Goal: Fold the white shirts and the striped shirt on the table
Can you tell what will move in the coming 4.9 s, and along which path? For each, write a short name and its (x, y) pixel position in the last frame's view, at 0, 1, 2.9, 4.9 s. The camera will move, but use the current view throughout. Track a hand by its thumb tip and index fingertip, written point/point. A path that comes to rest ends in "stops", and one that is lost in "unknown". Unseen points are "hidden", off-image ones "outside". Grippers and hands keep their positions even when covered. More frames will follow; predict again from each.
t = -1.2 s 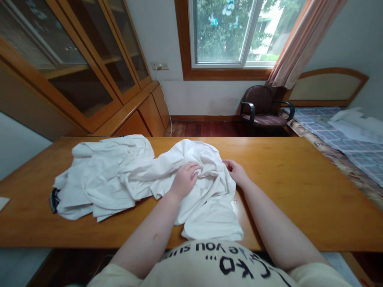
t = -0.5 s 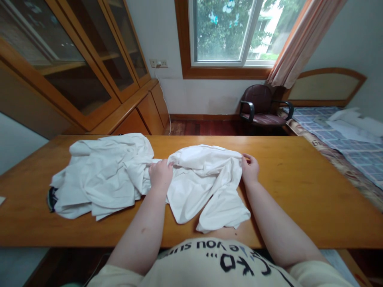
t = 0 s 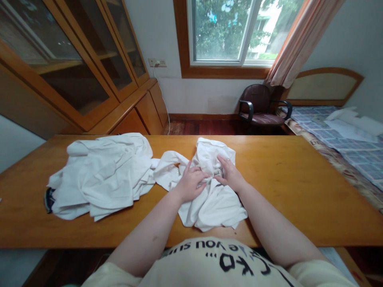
white button-up shirt: (209, 183) (215, 183) (214, 186) (217, 190)
left hand: (204, 183)/(208, 178) (199, 176)/(205, 171) (192, 173)/(199, 164) (210, 178)/(210, 170)
right hand: (216, 177)/(215, 158) (227, 168)/(224, 154) (234, 161)/(231, 156) (222, 167)/(221, 167)

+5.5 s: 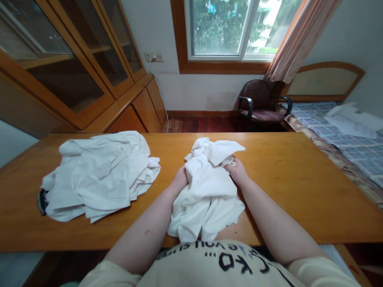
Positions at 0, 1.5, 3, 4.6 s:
white button-up shirt: (208, 187) (204, 175) (213, 163) (212, 157)
left hand: (197, 166)/(197, 164) (182, 158)/(178, 151) unknown
right hand: (223, 165)/(223, 159) (240, 156)/(256, 151) (219, 175)/(217, 160) (238, 155)/(237, 157)

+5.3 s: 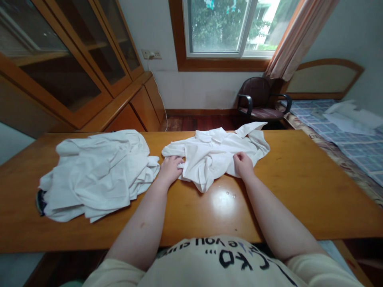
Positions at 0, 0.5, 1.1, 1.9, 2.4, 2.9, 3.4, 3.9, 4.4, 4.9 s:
left hand: (182, 169)/(184, 163) (154, 155)/(141, 147) (184, 162)/(182, 154) (194, 176)/(197, 165) (196, 174)/(199, 168) unknown
right hand: (234, 155)/(234, 158) (232, 161)/(232, 164) (228, 161)/(231, 165) (235, 154)/(238, 162) (233, 159)/(234, 163) (212, 185)/(210, 169) (227, 159)/(223, 159) (244, 149)/(239, 154) (230, 158)/(229, 166) (228, 162)/(231, 164)

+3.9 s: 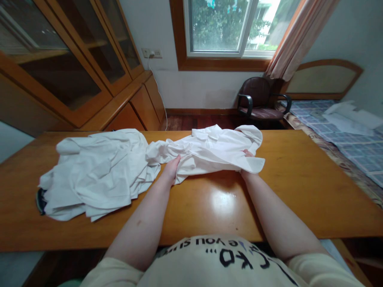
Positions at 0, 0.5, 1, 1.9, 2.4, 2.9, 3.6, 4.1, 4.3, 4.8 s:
white button-up shirt: (211, 153) (213, 158) (213, 160) (215, 183) (213, 176) (214, 177) (212, 179) (209, 179) (210, 181) (209, 183)
left hand: (182, 155)/(186, 158) (197, 175)/(200, 178) (198, 177)/(196, 162) (187, 174)/(189, 166) (196, 164)/(191, 149) (195, 165)/(189, 150) (193, 168)/(188, 155) (193, 162)/(189, 150) (190, 170)/(185, 158) (201, 165)/(199, 156)
right hand: (245, 149)/(240, 153) (230, 157)/(230, 165) (229, 162)/(232, 164) (255, 165)/(256, 159) (232, 158)/(233, 150) (231, 160)/(245, 151) (227, 158)/(230, 149) (230, 158)/(234, 150) stops

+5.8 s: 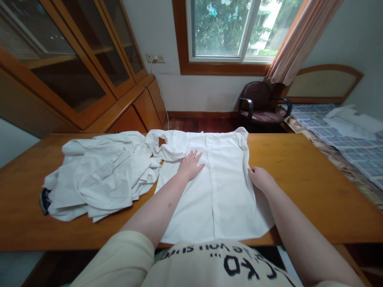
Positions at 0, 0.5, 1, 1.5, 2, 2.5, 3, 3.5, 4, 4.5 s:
white button-up shirt: (212, 184) (214, 185) (213, 185) (212, 185) (213, 187) (211, 191) (211, 193) stops
right hand: (249, 168)/(250, 175) (265, 176)/(270, 182) (262, 171)/(269, 172) (227, 153)/(231, 143) (231, 157)/(241, 147) (232, 165)/(242, 155) unknown

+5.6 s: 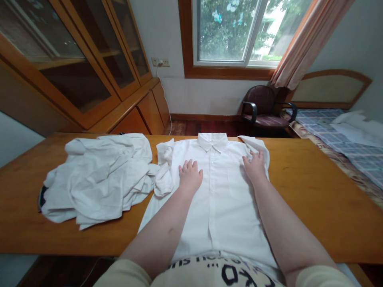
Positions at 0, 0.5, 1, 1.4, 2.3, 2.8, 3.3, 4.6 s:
left hand: (200, 168)/(196, 161) (200, 169)/(198, 161) (200, 168)/(198, 161) (200, 169)/(198, 161) (200, 169)/(198, 161) (201, 169)/(198, 161) (201, 168)/(199, 160) (195, 157)/(195, 160)
right hand: (244, 156)/(250, 153) (252, 155)/(256, 153) (260, 155)/(268, 153) (280, 156)/(283, 156) (286, 160)/(304, 156) (263, 157)/(272, 149) (264, 151)/(263, 156) (266, 156)/(266, 160)

